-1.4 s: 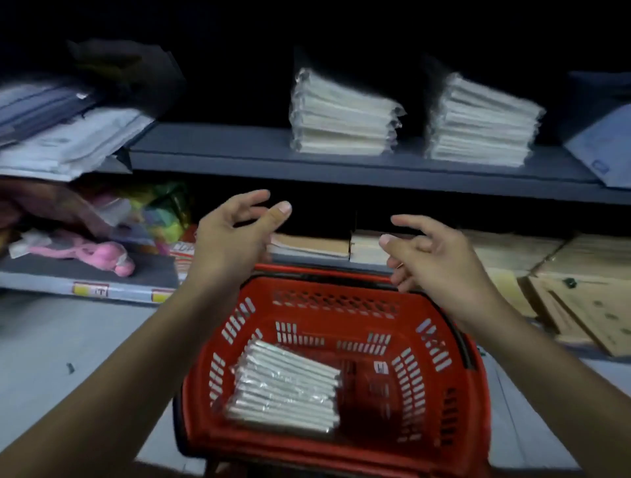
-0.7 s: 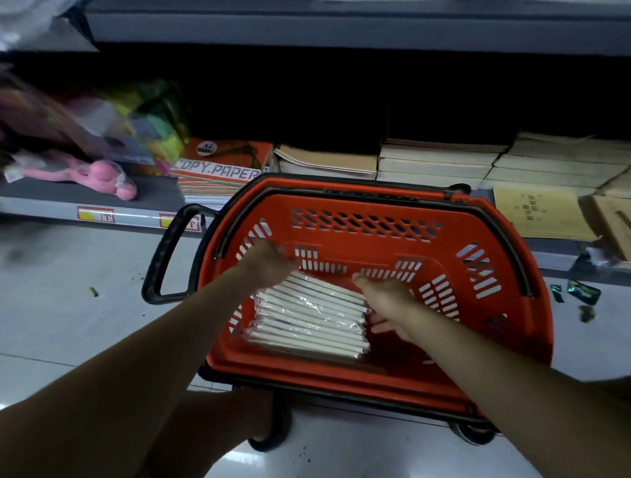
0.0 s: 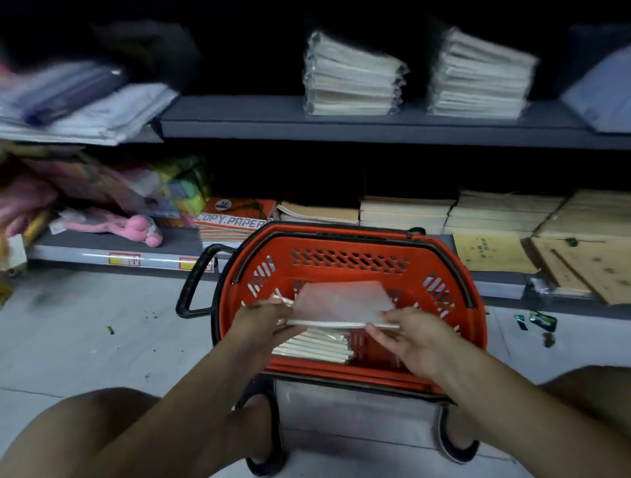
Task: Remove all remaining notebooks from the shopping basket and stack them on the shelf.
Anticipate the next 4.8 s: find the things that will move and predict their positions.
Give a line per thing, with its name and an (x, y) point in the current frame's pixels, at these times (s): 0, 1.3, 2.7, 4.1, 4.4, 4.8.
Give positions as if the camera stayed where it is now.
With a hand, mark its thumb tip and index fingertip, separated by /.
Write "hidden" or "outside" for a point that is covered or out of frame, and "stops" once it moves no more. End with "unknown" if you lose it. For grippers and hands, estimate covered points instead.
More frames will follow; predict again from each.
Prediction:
white spiral notebook: (341, 306) (243, 102) (245, 96) stops
white spiral notebook: (314, 307) (314, 307) (314, 307) (314, 315) (274, 257) (219, 181)
left hand: (294, 315)/(296, 314) (204, 127)/(195, 120) (257, 216)/(246, 205) (263, 317)/(259, 310) (206, 315)/(230, 279) (140, 226)/(152, 192)
right hand: (375, 321)/(378, 313) (270, 126)/(287, 123) (319, 226)/(321, 228) (356, 331)/(355, 322) (336, 300)/(338, 269) (280, 220)/(281, 194)

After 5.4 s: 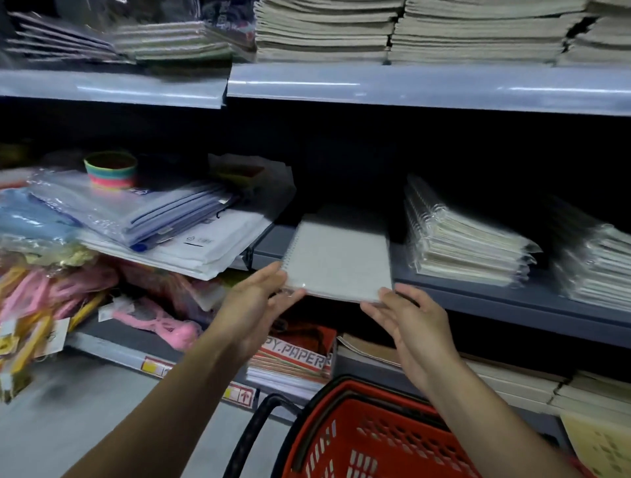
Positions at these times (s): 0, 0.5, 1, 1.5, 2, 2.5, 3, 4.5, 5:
white spiral notebook: (338, 258) (344, 238) (341, 237) (341, 237) (341, 237) (341, 237) (341, 237) hidden hidden
white spiral notebook: outside outside outside outside outside outside outside (335, 256) (344, 229)
left hand: (287, 274)/(287, 265) (306, 246)/(291, 237) (317, 267)/(304, 247) (362, 465)/(354, 460) outside outside outside (283, 285)/(272, 269) (300, 237)/(289, 233)
right hand: (381, 289)/(389, 281) (375, 259)/(380, 259) (389, 271)/(405, 260) outside outside outside outside (377, 293)/(386, 291) (383, 248)/(384, 246)

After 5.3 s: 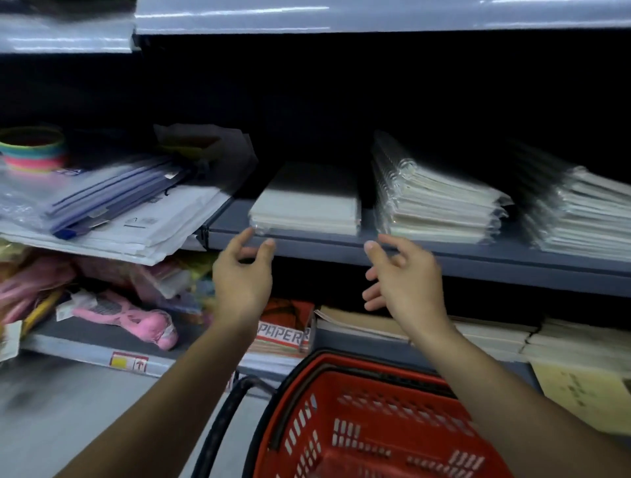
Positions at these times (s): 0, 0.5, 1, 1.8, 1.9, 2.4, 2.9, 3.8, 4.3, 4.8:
white spiral notebook: outside outside outside outside outside (368, 464) (331, 367) (294, 226) (306, 191) (302, 195)
left hand: (270, 237)/(253, 224) (334, 426)/(325, 416) outside outside outside outside outside/(254, 411) (230, 266)/(218, 248) (258, 205)/(248, 197) (256, 225)/(247, 216)
right hand: (370, 242)/(376, 232) outside outside outside outside outside outside/(419, 415) (330, 264)/(349, 246) (333, 200)/(344, 213) (362, 225)/(370, 222)

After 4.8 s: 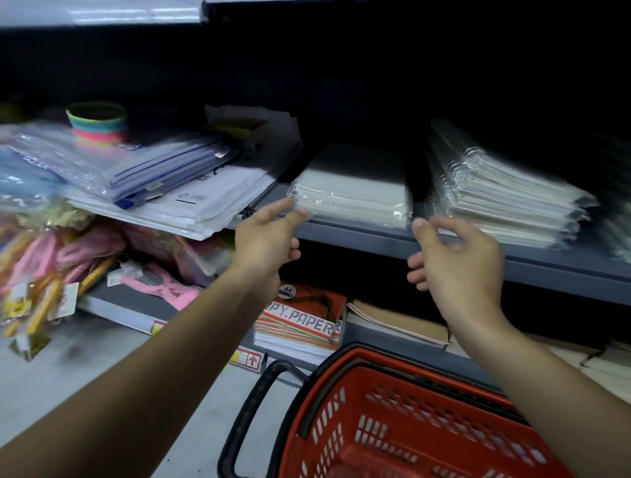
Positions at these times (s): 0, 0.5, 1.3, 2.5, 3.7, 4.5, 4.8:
white spiral notebook: outside outside outside outside (347, 201) (355, 174) (352, 181)
left hand: (304, 208)/(295, 198) (356, 421)/(359, 403) outside outside (286, 231)/(271, 214) (299, 194)/(289, 174) (311, 201)/(300, 176)
right hand: (420, 216)/(426, 213) outside outside outside (389, 255)/(402, 241) (396, 194)/(410, 188) (405, 203)/(430, 195)

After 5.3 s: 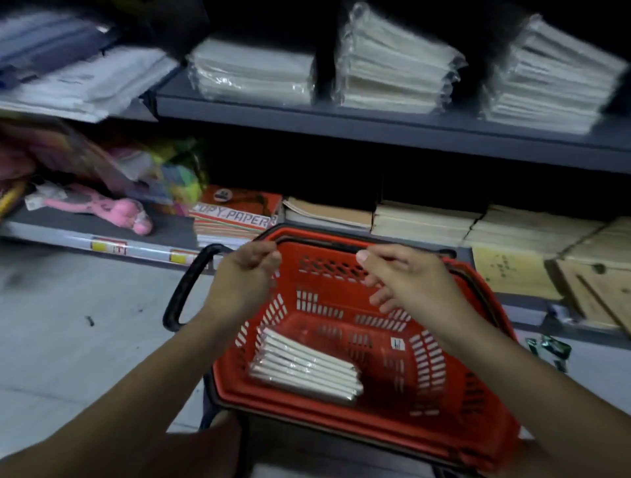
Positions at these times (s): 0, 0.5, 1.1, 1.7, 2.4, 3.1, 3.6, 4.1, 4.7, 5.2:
white spiral notebook: (311, 350) (311, 350) (324, 355) (351, 362) (259, 220) (240, 62) (246, 46) (252, 48) stops
left hand: (277, 252)/(277, 247) (295, 323)/(286, 333) (291, 329)/(281, 345) (283, 378)/(288, 365) (155, 336)/(169, 264) (156, 76)/(161, 71) (181, 58)/(169, 46) (189, 60)/(173, 48) (282, 272)/(283, 272) (290, 337)/(282, 347)
right hand: (360, 252)/(363, 248) (347, 335)/(353, 349) (346, 358)/(345, 359) (408, 392)/(399, 380) (350, 303)/(350, 243) (295, 88)/(306, 83) (296, 71)/(308, 66) (306, 65)/(319, 54) (387, 302)/(379, 303) (343, 352)/(345, 369)

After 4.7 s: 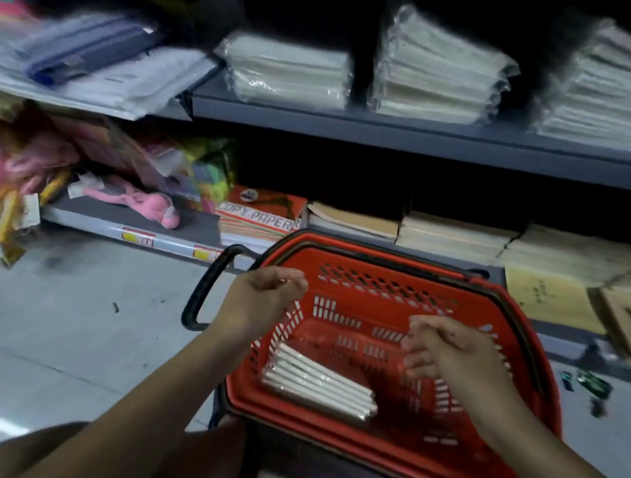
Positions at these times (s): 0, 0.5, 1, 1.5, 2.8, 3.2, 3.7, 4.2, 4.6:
white spiral notebook: (326, 370) (326, 370) (344, 384) (353, 379) (298, 89) (290, 61) (296, 39) (293, 43) (293, 43)
left hand: (303, 282)/(303, 281) (305, 347)/(296, 356) (303, 354)/(304, 377) (282, 419)/(307, 404) (215, 152)/(218, 104) (213, 78)/(210, 71) (238, 40)/(223, 32) (247, 59)/(230, 42) (289, 279)/(281, 267)
right hand: (412, 324)/(402, 325) (358, 369)/(360, 386) (367, 395)/(369, 392) (423, 418)/(419, 384) (352, 156)/(369, 102) (327, 85)/(346, 80) (325, 56)/(355, 57) (329, 73)/(359, 67) (369, 287)/(373, 289)

